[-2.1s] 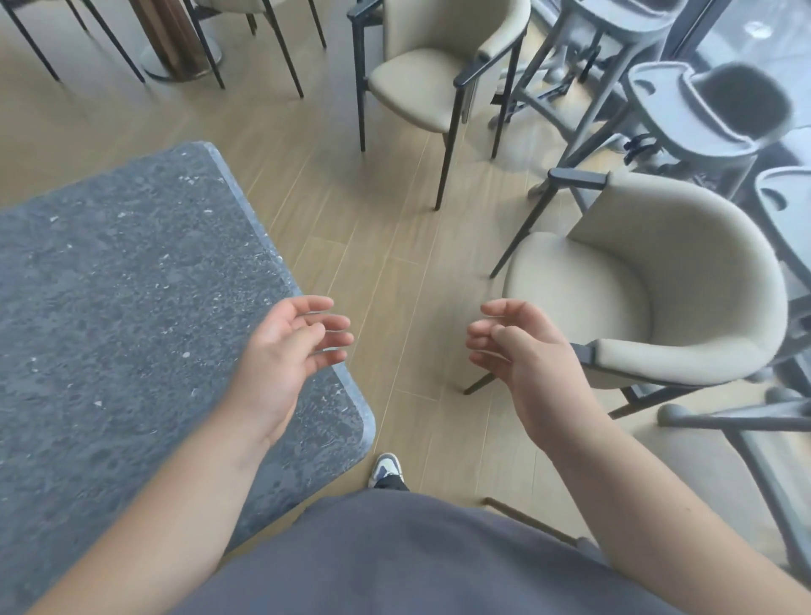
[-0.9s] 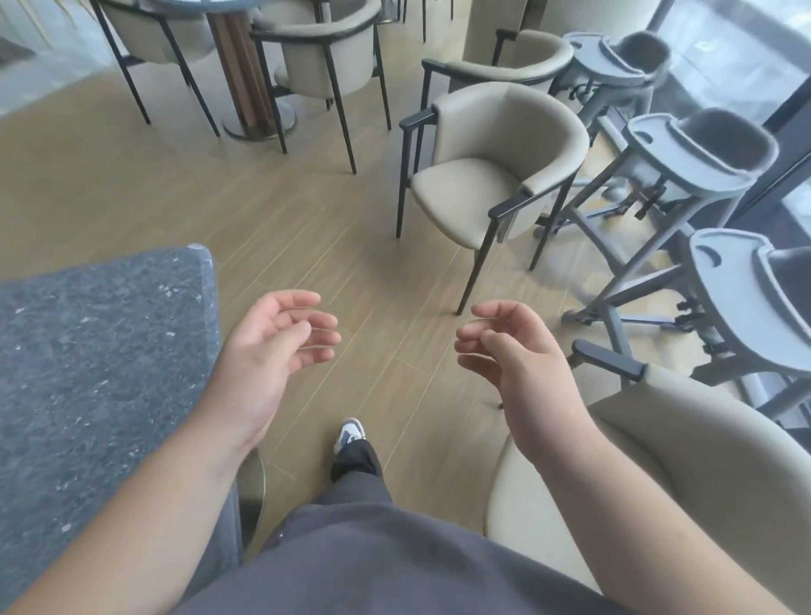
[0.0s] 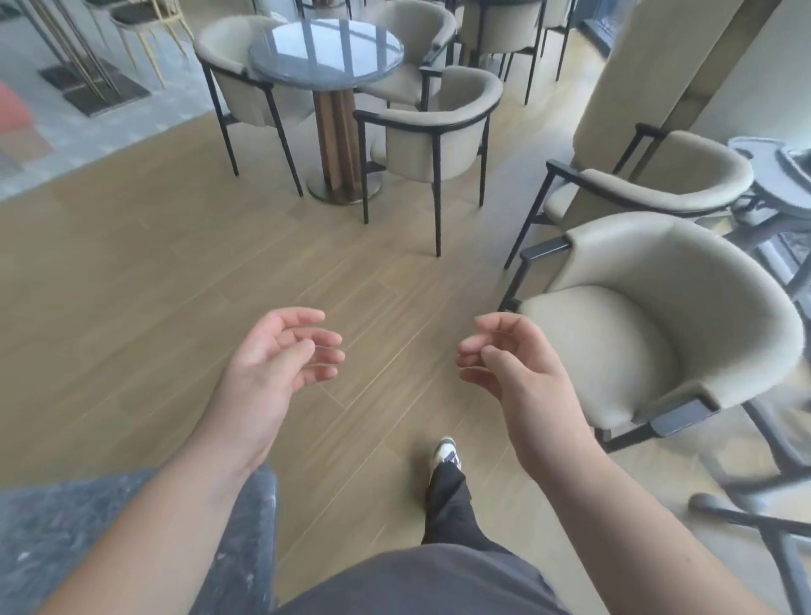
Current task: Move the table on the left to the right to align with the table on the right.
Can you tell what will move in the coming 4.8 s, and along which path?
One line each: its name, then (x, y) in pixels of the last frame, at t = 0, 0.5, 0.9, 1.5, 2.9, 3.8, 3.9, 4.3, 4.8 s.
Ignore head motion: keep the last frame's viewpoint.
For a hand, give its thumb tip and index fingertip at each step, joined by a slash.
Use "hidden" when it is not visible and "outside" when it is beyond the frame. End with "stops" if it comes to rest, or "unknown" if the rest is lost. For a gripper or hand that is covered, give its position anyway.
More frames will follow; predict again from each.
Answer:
left hand: (308, 345)/(321, 320) (251, 159)/(258, 134) (131, 184)/(125, 159) outside outside outside outside outside outside
right hand: (490, 355)/(475, 330) (370, 125)/(356, 110) (241, 125)/(220, 116) outside outside outside outside outside outside

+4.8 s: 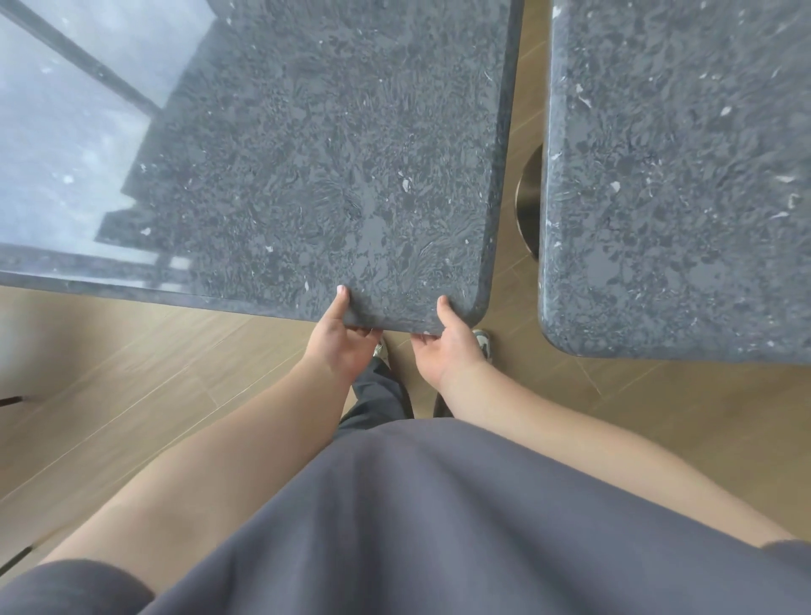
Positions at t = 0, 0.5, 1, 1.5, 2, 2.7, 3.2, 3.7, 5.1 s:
left hand: (351, 284)/(369, 292) (348, 281)/(372, 298) (350, 282)/(373, 296) (378, 272)/(396, 285) (398, 265)/(416, 279) (406, 260)/(420, 274) (392, 303)/(392, 309) (218, 350)/(227, 333) unknown
right hand: (432, 294)/(424, 304) (434, 293)/(426, 307) (436, 292)/(427, 306) (464, 281)/(462, 295) (484, 273)/(480, 282) (493, 268)/(488, 279) (491, 292)/(486, 291) (368, 299)/(352, 281) unknown

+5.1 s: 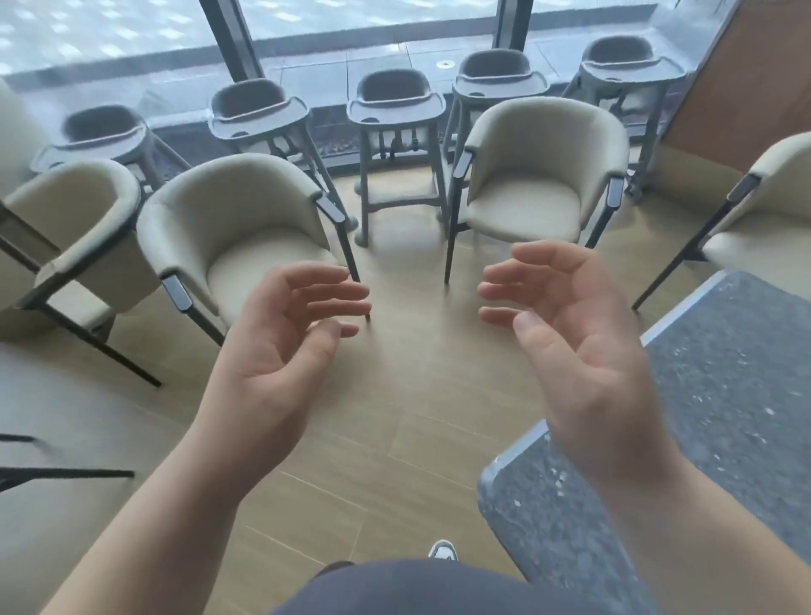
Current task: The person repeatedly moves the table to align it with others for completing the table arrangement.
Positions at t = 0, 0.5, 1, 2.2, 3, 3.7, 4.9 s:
left hand: (327, 319)/(341, 278) (299, 158)/(310, 138) (414, 69)/(431, 52) (746, 42)/(765, 37) outside outside outside
right hand: (523, 319)/(515, 263) (403, 161)/(402, 125) (477, 111)/(488, 77) (809, 64)/outside outside outside outside

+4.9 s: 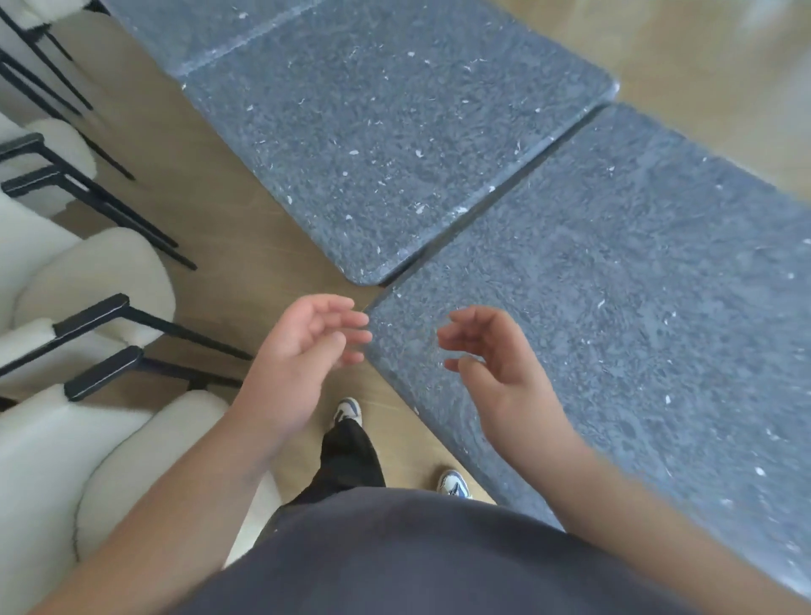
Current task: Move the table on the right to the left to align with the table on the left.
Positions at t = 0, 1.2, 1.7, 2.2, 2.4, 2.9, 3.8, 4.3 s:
left hand: (329, 339)/(349, 311) (349, 331)/(347, 336) (384, 323)/(390, 334) (365, 335)/(383, 332) (358, 330)/(379, 332) (349, 311)/(373, 318) (350, 289)/(362, 298) (469, 376)/(500, 387)
right hand: (473, 366)/(450, 324) (395, 390)/(386, 392) (429, 377)/(412, 369) (429, 379)/(418, 377) (429, 378)/(420, 376) (421, 361)/(414, 363) (410, 373)/(407, 384) (548, 554)/(561, 530)

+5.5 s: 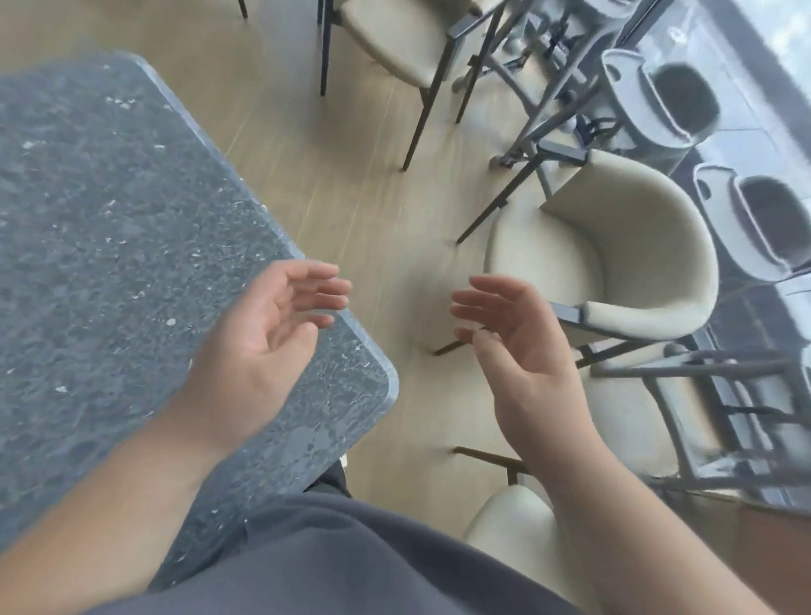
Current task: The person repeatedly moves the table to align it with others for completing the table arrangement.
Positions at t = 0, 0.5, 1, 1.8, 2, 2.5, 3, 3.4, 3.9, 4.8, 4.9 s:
left hand: (309, 324)/(333, 278) (435, 188)/(454, 137) (544, 93)/(552, 50) outside outside outside outside outside outside outside outside
right hand: (485, 332)/(474, 288) (577, 201)/(572, 145) (662, 92)/(663, 45) outside outside outside outside outside outside outside outside

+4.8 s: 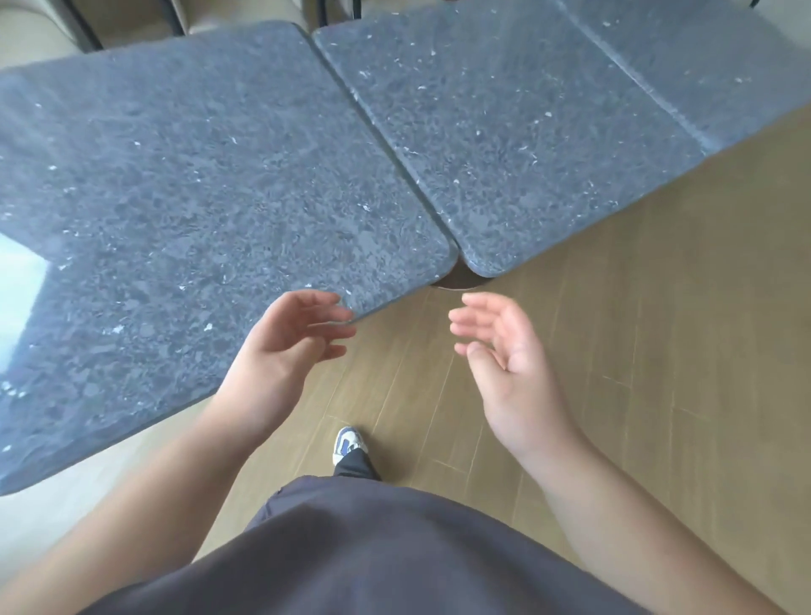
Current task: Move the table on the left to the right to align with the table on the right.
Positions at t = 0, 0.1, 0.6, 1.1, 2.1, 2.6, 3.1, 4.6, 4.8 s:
left hand: (321, 345)/(334, 309) (314, 320)/(329, 286) (339, 297)/(349, 266) (395, 313)/(390, 312) (356, 282)/(369, 291) (359, 283)/(377, 281) (360, 282)/(373, 289) (297, 310)/(320, 314) (295, 313)/(315, 314)
right hand: (472, 346)/(462, 305) (460, 316)/(445, 276) (457, 263)/(441, 236) (464, 275)/(457, 273) (429, 257)/(425, 270) (429, 257)/(426, 270) (430, 255)/(431, 264) (409, 257)/(400, 273) (409, 257)/(400, 275)

